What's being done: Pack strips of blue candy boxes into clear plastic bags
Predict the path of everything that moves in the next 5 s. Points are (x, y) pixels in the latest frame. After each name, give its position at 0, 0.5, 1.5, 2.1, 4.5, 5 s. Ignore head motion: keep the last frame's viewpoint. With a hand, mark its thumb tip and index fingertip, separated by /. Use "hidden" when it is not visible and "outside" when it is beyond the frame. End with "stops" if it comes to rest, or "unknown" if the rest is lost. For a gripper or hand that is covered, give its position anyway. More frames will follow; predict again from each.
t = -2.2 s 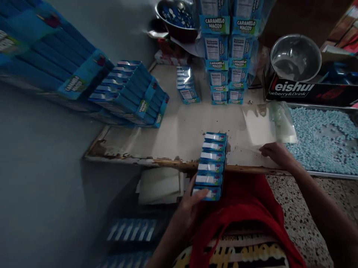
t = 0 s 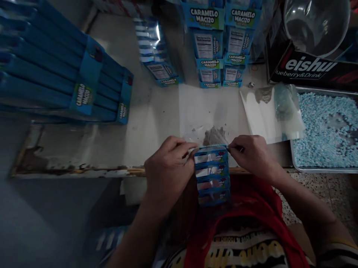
strip of blue candy boxes: (213, 176) (218, 178) (216, 178) (215, 187) (139, 26) (139, 26)
clear plastic bag: (208, 119) (211, 111) (216, 122) (218, 179) (143, 26) (143, 26)
left hand: (190, 148)/(197, 145) (200, 151)/(199, 157) (200, 163)/(202, 163) (209, 224)/(208, 211) unknown
right hand: (231, 147)/(229, 151) (239, 160)/(233, 157) (235, 165)/(233, 171) (246, 212)/(246, 212) (271, 144)/(265, 135) (267, 141)/(266, 142)

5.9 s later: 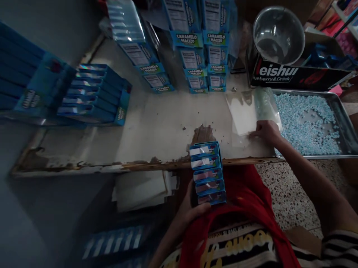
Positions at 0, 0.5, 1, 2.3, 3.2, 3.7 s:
strip of blue candy boxes: (208, 174) (209, 172) (209, 172) (209, 168) (218, 178) (216, 161)
clear plastic bag: (246, 119) (210, 112) (205, 122) (200, 109) (217, 170) (215, 157)
left hand: (210, 203)/(205, 176) (198, 126)/(195, 112) (189, 132)/(192, 139) (191, 151)/(188, 152) (205, 205)/(208, 207) (212, 189)/(206, 171)
right hand: (251, 131)/(259, 132) (200, 117)/(207, 124) (225, 135)/(224, 137) (224, 151)/(223, 154) (241, 207)/(243, 209) (227, 190)/(227, 167)

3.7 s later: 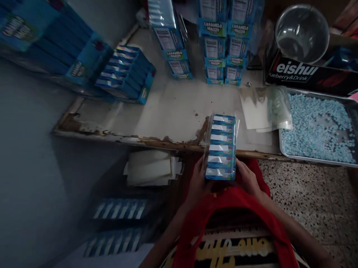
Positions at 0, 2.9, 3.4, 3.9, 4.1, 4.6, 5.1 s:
strip of blue candy boxes: (222, 147) outside stops
strip of blue candy boxes: (126, 74) hidden hidden (204, 148) (206, 154) (205, 145) (205, 145)
clear plastic bag: (222, 143) outside stops
clear plastic bag: hidden (254, 116) (240, 122) (247, 123) (258, 93) (200, 111) (208, 108)
right hand: (228, 179)/(231, 155) (258, 137)/(254, 128) (251, 140)/(242, 128) (256, 133)/(253, 134) (255, 96)/(255, 99) (210, 114)/(209, 117) (217, 122)/(221, 126)

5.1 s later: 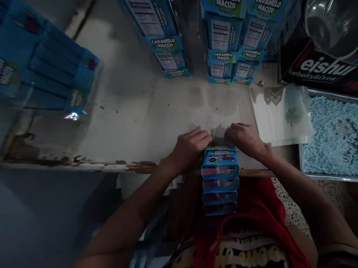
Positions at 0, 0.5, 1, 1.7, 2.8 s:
strip of blue candy boxes: (220, 180) (219, 180) (223, 189) (230, 180) (228, 175)
clear plastic bag: (215, 119) (213, 115) (222, 109) (227, 113) (230, 126)
left hand: (208, 141)/(207, 146) (201, 153)/(205, 150) (197, 160)/(200, 163) (210, 162)/(207, 163) (211, 150)/(211, 147)
right hand: (227, 137)/(231, 139) (240, 150)/(237, 153) (247, 163)/(247, 173) (254, 168)/(252, 170) (249, 154)/(244, 156)

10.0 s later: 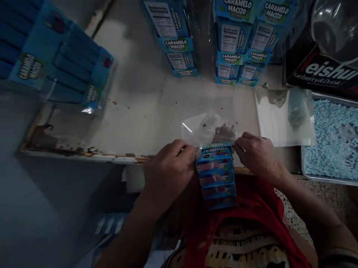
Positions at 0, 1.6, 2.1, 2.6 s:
strip of blue candy boxes: (216, 176) (225, 174) (225, 178) (229, 172)
clear plastic bag: (204, 119) (217, 124) (224, 162) (231, 171)
left hand: (194, 150)/(194, 156) (207, 161)/(209, 160) (213, 204)/(213, 204) (227, 224)/(212, 186)
right hand: (236, 144)/(238, 151) (243, 158)/(236, 159) (250, 203)/(252, 208) (247, 217)/(244, 189)

